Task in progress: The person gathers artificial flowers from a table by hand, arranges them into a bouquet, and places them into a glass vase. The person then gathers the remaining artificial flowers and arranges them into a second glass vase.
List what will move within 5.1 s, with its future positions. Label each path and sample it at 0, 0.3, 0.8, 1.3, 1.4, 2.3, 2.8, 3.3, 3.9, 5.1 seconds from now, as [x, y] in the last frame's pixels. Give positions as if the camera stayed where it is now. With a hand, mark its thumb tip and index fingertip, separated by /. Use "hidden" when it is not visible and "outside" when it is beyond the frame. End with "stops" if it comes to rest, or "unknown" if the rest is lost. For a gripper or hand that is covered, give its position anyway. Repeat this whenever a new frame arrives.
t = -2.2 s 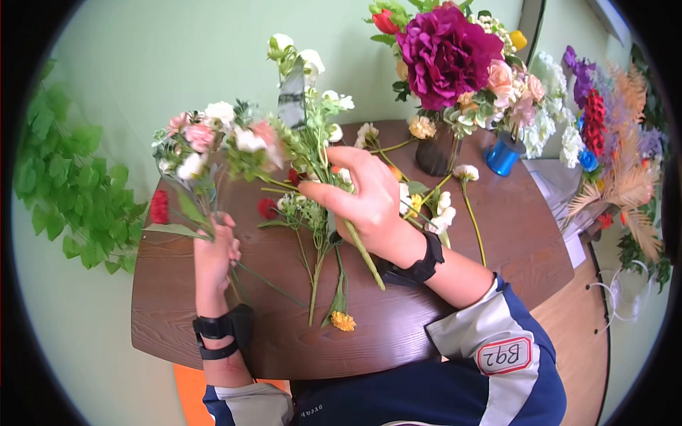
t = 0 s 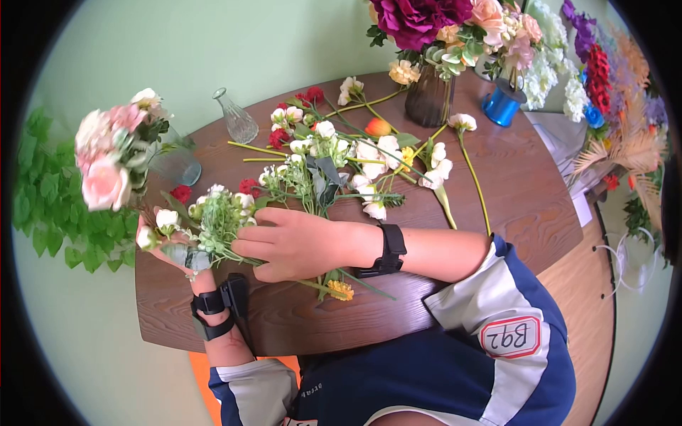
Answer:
pink and white flower bouquet: [119, 151] [116, 182] [142, 145] [158, 168] [170, 153] [149, 170] [129, 193] [109, 184] [97, 207] [105, 186]
white rosebud bunch with greenery: [208, 226] [200, 190] [244, 78] [216, 144] [231, 164] [123, 221] [176, 253] [115, 223] [108, 224] [104, 223]
small white flower sprig with gray leaves: [309, 170] [309, 170] [309, 170] [309, 170] [309, 170] [309, 170] [309, 170] [296, 173] [255, 188] [231, 206]
red carnation stem: [279, 138] [279, 138] [279, 138] [279, 138] [279, 138] [279, 138] [279, 138] [279, 138] [209, 200] [232, 284]
left hand: [162, 216]/[144, 210] [157, 209]/[152, 208] [189, 201]/[204, 206] [263, 221]/[262, 211] [256, 217]/[257, 205] [177, 228]/[203, 250] [232, 227]/[236, 245] [160, 201]/[179, 231] [152, 203]/[163, 232] [158, 207]/[170, 237]
right hand: [276, 270]/[277, 264] [273, 238]/[267, 236] [273, 189]/[249, 174] [272, 229]/[231, 221] [274, 235]/[238, 228] [247, 258]/[280, 272] [273, 219]/[266, 238] [328, 231]/[300, 211] [293, 141]/[274, 141] [332, 157]/[317, 152]

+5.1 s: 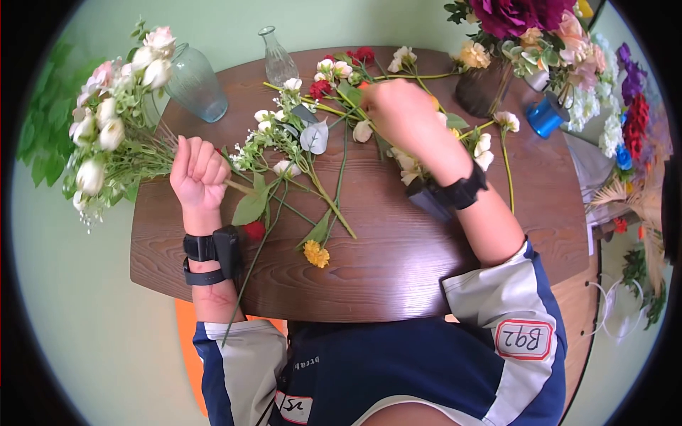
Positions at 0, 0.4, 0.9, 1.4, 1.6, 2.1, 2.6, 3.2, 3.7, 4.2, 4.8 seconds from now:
pink and white flower bouquet: [123, 101] [164, 65] [170, 88] [210, 101] [267, 96] [271, 62] [272, 66] [244, 60] [312, 68] [313, 72] [249, 71]
white rosebud bunch with greenery: [112, 144] [167, 134] [235, 163] [282, 203] [279, 215] [304, 163] [306, 182] [292, 161] [318, 176] [326, 196] [265, 187]
pale pink peony stem: hidden [411, 136] [516, 30] [566, 65] [602, 79] [643, 93] [470, 56] [477, 68] [481, 66] [398, 85] [318, 120]
left hand: [180, 133]/[187, 169] [222, 157]/[224, 180] [241, 169]/[246, 152] [277, 177]/[276, 166] [293, 179]/[285, 174] [299, 166]/[283, 151] [292, 171]/[281, 156] [278, 155]/[261, 138] [264, 145]/[262, 132] [290, 157]/[286, 127] [263, 153]/[263, 129]
right hand: [384, 118]/[369, 109] [420, 122]/[408, 116] [481, 13]/[485, 11] [594, 55]/[581, 29] [652, 118]/[639, 79] unknown

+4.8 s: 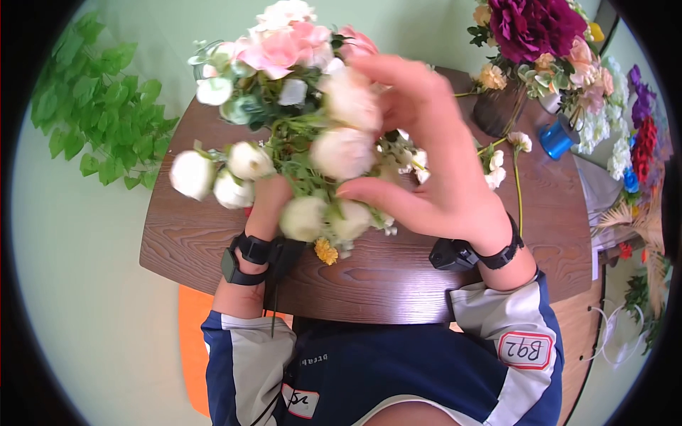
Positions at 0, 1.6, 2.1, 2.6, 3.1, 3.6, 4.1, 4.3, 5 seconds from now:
pink and white flower bouquet: [282, 75] [212, 83] [224, 82] [244, 78] [272, 77] [291, 78] [307, 71] [308, 61] [318, 67]
white rosebud bunch with greenery: [288, 186] [238, 162] [253, 162] [303, 148] [330, 164] [322, 187] [327, 174] [333, 170] [344, 154]
pale pink peony stem: [346, 128] [113, 164] [126, 155] [160, 136] [260, 148] [333, 172] [337, 144] [340, 131] [396, 127]
orange tulip: [385, 104] [385, 104] [378, 106] [399, 31] hidden [553, 180] [514, 141] [507, 141] [507, 74]
left hand: [289, 154]/[290, 132] [230, 163]/[246, 150] [261, 153]/[265, 154] [276, 165]/[278, 153] [287, 175]/[286, 156] [306, 170]/[306, 146] [317, 167]/[318, 144] [319, 164]/[310, 134] [328, 168]/[310, 157]
right hand: [356, 173]/[365, 70] [424, 118]/[424, 113] [407, 134]/[412, 131] [437, 80]/[443, 79] [644, 165]/[620, 124] [423, 120]/[400, 117] [392, 110]/[380, 108] [393, 105]/[390, 96] [413, 81]/[403, 78]

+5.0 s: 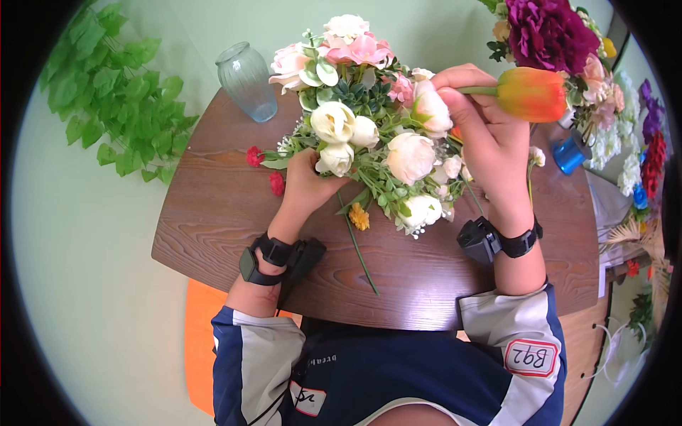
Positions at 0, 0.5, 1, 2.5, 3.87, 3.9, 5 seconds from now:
pink and white flower bouquet: [346, 75] [331, 68] [305, 69] [330, 69] [315, 73] [315, 73] [333, 63]
white rosebud bunch with greenery: [368, 160] [357, 137] [339, 115] [369, 125] [379, 120] [376, 120] [369, 126]
pale pink peony stem: [419, 136] [397, 117] [415, 116] [439, 108] [421, 78] [420, 79] [442, 67]
orange tulip: [531, 95] [544, 98] [548, 71] [536, 73] [555, 111] [558, 111] [482, 103]
left hand: [352, 173]/[334, 162] [349, 166]/[337, 152] [340, 155]/[332, 149] [363, 173]/[348, 163] [353, 166]/[343, 155] [354, 167]/[343, 155] [361, 172]/[349, 160]
right hand: [443, 94]/[434, 91] [455, 91]/[438, 78] [470, 85]/[456, 85] [464, 73]/[456, 72] [461, 89]/[453, 79] [465, 88]/[456, 79] [407, 113]/[404, 104]

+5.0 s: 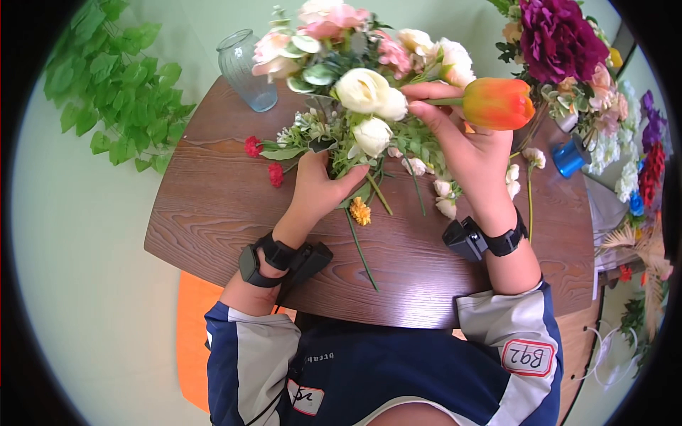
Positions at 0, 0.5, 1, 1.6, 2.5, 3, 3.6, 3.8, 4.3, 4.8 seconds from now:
pink and white flower bouquet: [341, 53] [347, 54] [350, 61] [276, 57] [280, 56] [271, 53] [267, 57] [272, 59] [301, 60] [326, 62]
white rosebud bunch with greenery: [375, 119] [357, 129] [331, 125] [304, 141] [286, 139] [272, 147] [267, 145] [276, 141] [324, 159] [346, 191]
pale pink peony stem: [453, 64] [457, 79] [451, 83] [203, 75] [197, 71] [177, 86] [172, 85] [179, 83] [240, 76] [331, 99]
orange tulip: [498, 103] [448, 136] [422, 150] [158, 134] [160, 116] [145, 133] [143, 134] [147, 131] [177, 116] [235, 117]
orange tulip: [467, 131] [467, 131] [467, 131] [467, 131] [614, 97] [529, 47] [439, 54] [431, 57] [661, 266] hidden
small blush blossom stem: [511, 181] [511, 181] [511, 181] [511, 181] [474, 139] [451, 122] [412, 224] stops
left hand: [365, 166]/[352, 154] [370, 169]/[358, 151] [364, 161]/[356, 139] [297, 143]/[294, 146] [301, 148]/[301, 146] [310, 141]/[297, 149] [307, 136]/[295, 147] [301, 136]/[290, 148] [308, 145]/[312, 137] [310, 150]/[315, 140]
right hand: [421, 108]/[418, 99] [395, 138]/[388, 124] [374, 153]/[370, 129] [492, 120]/[489, 118] [568, 77]/[563, 68] [510, 74]/[503, 72] [447, 80]/[443, 89] [426, 98]/[426, 107] [661, 193]/[652, 143] [624, 212]/[590, 152]

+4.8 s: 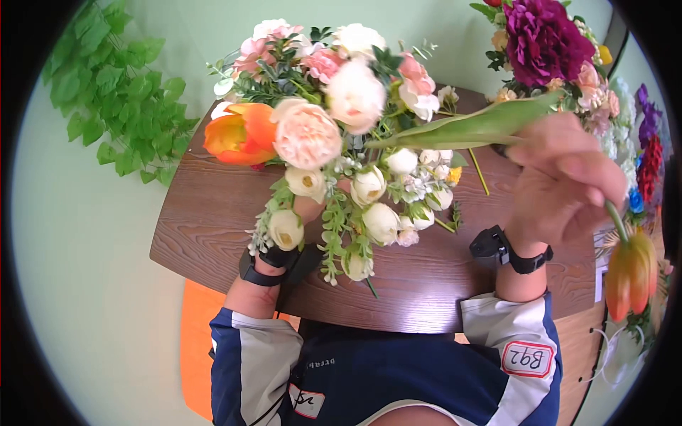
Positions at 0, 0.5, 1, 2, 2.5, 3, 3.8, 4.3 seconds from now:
pink and white flower bouquet: [325, 80] [341, 87] [344, 91] [311, 84] [313, 85] [280, 89] [278, 93] [249, 81]
white rosebud bunch with greenery: [346, 202] [355, 246] [341, 235] [323, 205] [319, 205] [281, 154] [249, 193] [206, 134]
pale pink peony stem: [330, 115] [376, 140] [350, 125] [329, 121] [331, 126] [267, 84] [198, 92] [202, 77]
orange tulip: [241, 133] [282, 172] [261, 152] [263, 143] [265, 139] [217, 85] [163, 132] [174, 102]
orange tulip: [630, 275] [552, 149] [491, 185] [410, 121] [424, 155] [311, 21] [206, 20] [212, 25]
left hand: [312, 164]/[317, 154] [307, 168]/[314, 157] [310, 183]/[318, 169] [284, 178]/[295, 162] [276, 184]/[288, 167] [295, 150]/[299, 141] [319, 140]/[324, 178] [290, 129]/[291, 160]
right hand: [603, 206]/[563, 153] [444, 144]/[409, 145] [390, 169]/[366, 163] [473, 145]/[500, 89] [411, 166]/[413, 134] [385, 158]/[397, 91] [324, 208]/[326, 214] [358, 182]/[367, 171]

